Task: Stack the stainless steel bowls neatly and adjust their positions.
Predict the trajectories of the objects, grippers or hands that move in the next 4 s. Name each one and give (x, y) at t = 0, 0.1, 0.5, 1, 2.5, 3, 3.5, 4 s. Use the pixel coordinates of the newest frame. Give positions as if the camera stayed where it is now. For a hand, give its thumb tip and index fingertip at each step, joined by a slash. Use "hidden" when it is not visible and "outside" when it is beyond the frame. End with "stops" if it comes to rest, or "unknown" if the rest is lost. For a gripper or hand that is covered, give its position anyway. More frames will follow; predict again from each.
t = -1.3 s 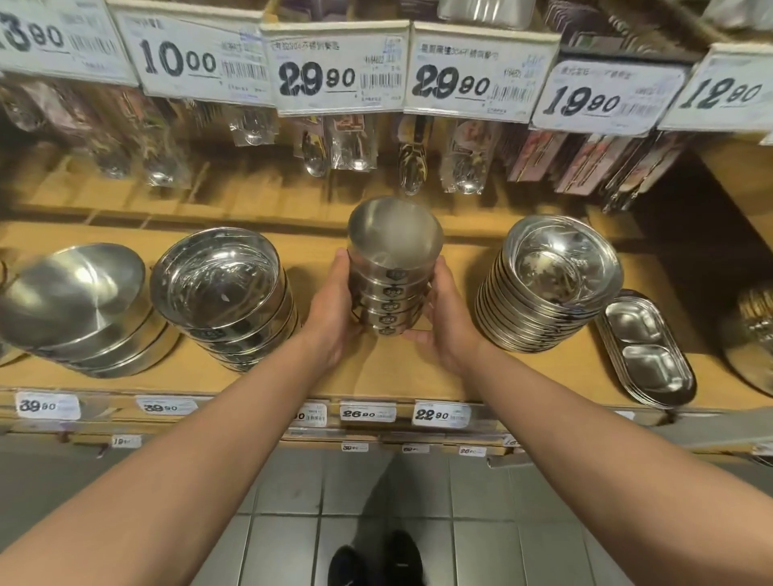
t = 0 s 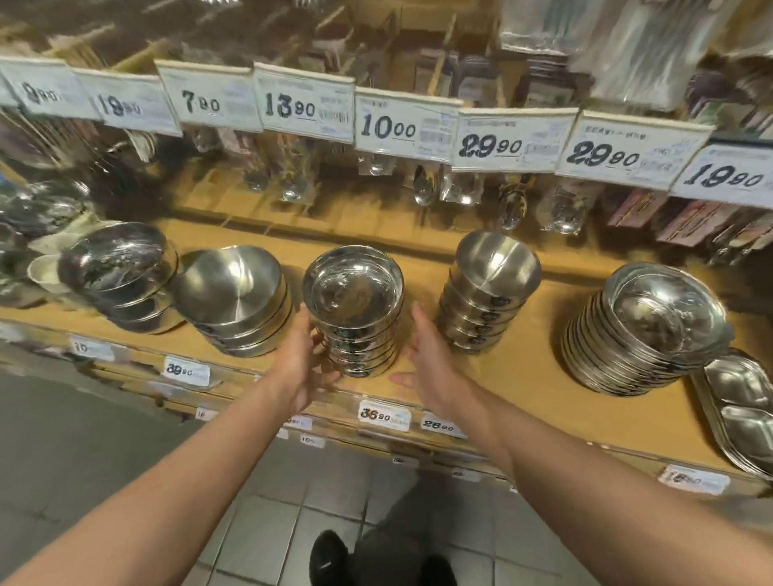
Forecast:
tall stack of polished steel bowls: (354, 308) (356, 302) (361, 269) stops
short stack of wide polished steel bowls: (123, 274) (123, 274) (123, 274) (123, 274) (123, 274) (122, 272) (157, 241) (161, 240)
left hand: (315, 302)/(341, 316) (321, 298)/(349, 308) (333, 265)/(356, 281) (294, 328)/(311, 343) (158, 338)/(174, 336) (73, 273)/(109, 281) (115, 240)/(146, 248) (120, 249)/(147, 249)
right hand: (412, 301)/(408, 301) (404, 295)/(396, 291) (402, 265)/(384, 266) (374, 322)/(354, 343) (252, 308)/(242, 319) (162, 272)/(166, 272) (196, 241)/(183, 244) (199, 237)/(189, 245)

